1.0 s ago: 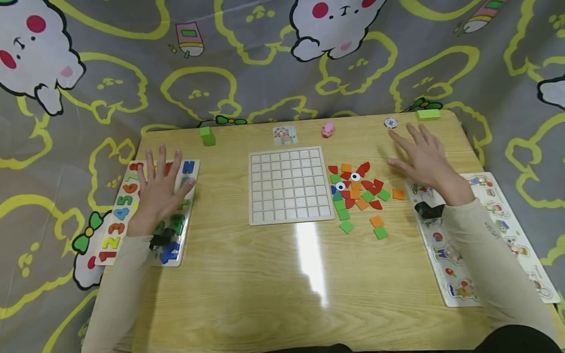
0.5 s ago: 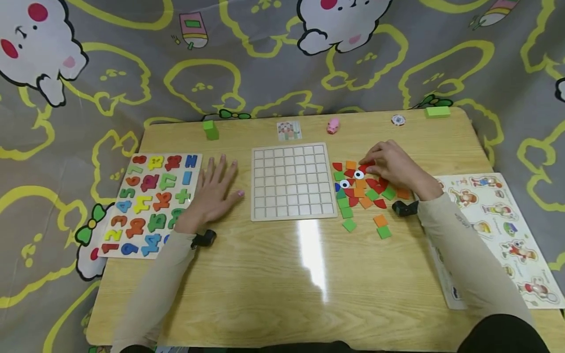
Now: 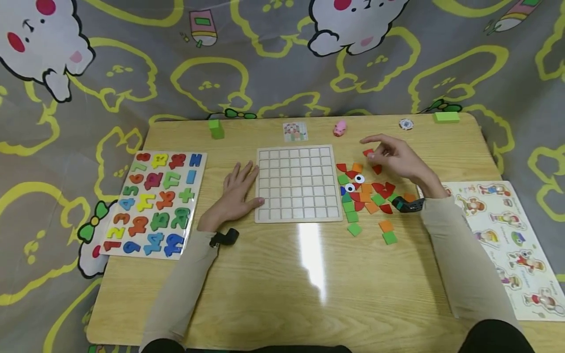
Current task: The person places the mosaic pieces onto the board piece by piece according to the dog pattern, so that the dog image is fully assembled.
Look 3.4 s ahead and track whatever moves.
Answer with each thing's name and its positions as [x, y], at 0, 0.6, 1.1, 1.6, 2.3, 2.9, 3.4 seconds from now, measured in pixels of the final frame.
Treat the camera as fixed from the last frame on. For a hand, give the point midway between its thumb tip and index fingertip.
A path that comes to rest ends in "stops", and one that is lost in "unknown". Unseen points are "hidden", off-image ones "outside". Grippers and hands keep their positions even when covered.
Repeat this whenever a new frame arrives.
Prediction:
red quarter-circle tile: [369, 153] [295, 144] [273, 154] stops
orange square tile: [358, 168] [358, 168] [358, 168] [337, 157] [307, 143] [282, 154] [284, 154]
right hand: [371, 153] [302, 145] [282, 155] [355, 157] [319, 140] [293, 153] [353, 155]

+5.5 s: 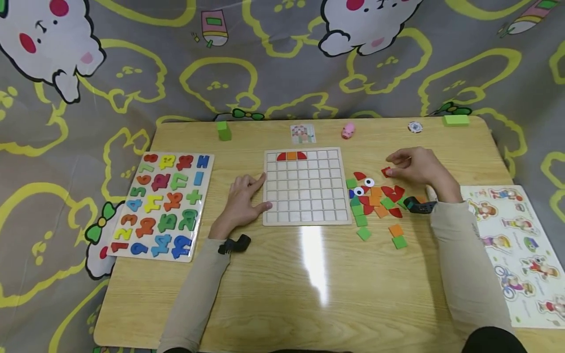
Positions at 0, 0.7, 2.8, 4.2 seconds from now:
red quarter-circle tile: [387, 172] [322, 141] [271, 166] [271, 166]
green square tile: [351, 183] [351, 183] [323, 157] [271, 175]
right hand: [390, 164] [327, 143] [326, 158] unknown

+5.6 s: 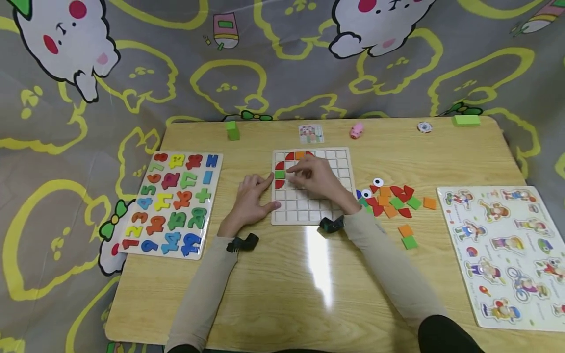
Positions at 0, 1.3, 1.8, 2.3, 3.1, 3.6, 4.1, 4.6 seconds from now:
round white eye tile: [366, 193] [329, 156] [292, 163] stops
round white eye tile: [378, 182] [378, 182] [378, 182] [378, 182] [378, 182] [376, 178] [317, 160] [309, 164]
right hand: [302, 177] [335, 156] [298, 161] [296, 165] [379, 173] [382, 175] [327, 158] [320, 163]

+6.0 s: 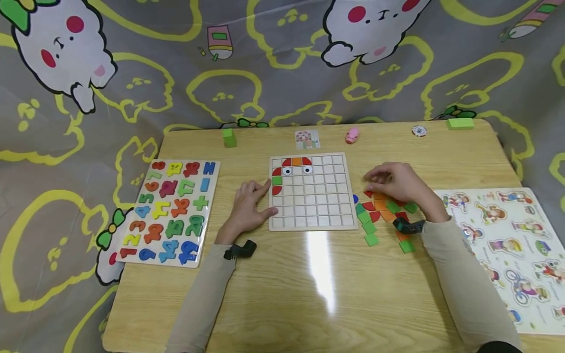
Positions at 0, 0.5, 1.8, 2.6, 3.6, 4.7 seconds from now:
red triangle tile: [369, 194] [366, 190] [297, 172] stops
red quarter-circle tile: [390, 194] [390, 194] [390, 194] [390, 194] hidden [320, 170]
right hand: [371, 182] [371, 187] [305, 170] [305, 170] [388, 182] [329, 172]

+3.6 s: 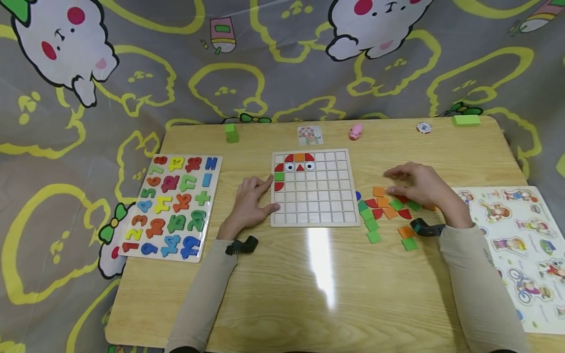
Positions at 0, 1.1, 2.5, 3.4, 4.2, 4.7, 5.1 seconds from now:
red quarter-circle tile: hidden [321, 167] [310, 175] stops
red quarter-circle tile: [408, 193] [408, 193] hidden [410, 193] [311, 184] stops
right hand: [391, 180] [330, 169] [387, 177] [416, 193] [321, 180] [320, 183] [380, 180]

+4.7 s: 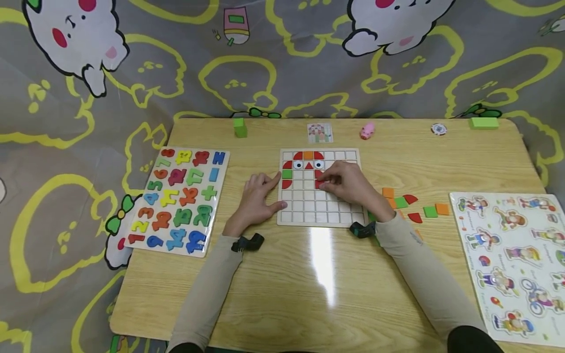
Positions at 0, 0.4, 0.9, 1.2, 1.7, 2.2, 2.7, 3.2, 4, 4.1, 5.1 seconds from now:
red quarter-circle tile: [410, 199] [411, 198] [414, 198] [402, 180] [313, 165] [298, 174] stops
red quarter-circle tile: [415, 218] [415, 218] [415, 218] [415, 218] [415, 218] [415, 218] [416, 217] [417, 215] [307, 177] [301, 178] [298, 183]
right hand: [329, 183] [392, 182] [420, 197] [410, 180] [323, 163] [305, 172] [359, 170] [423, 216] [319, 178] [313, 179] [314, 182]

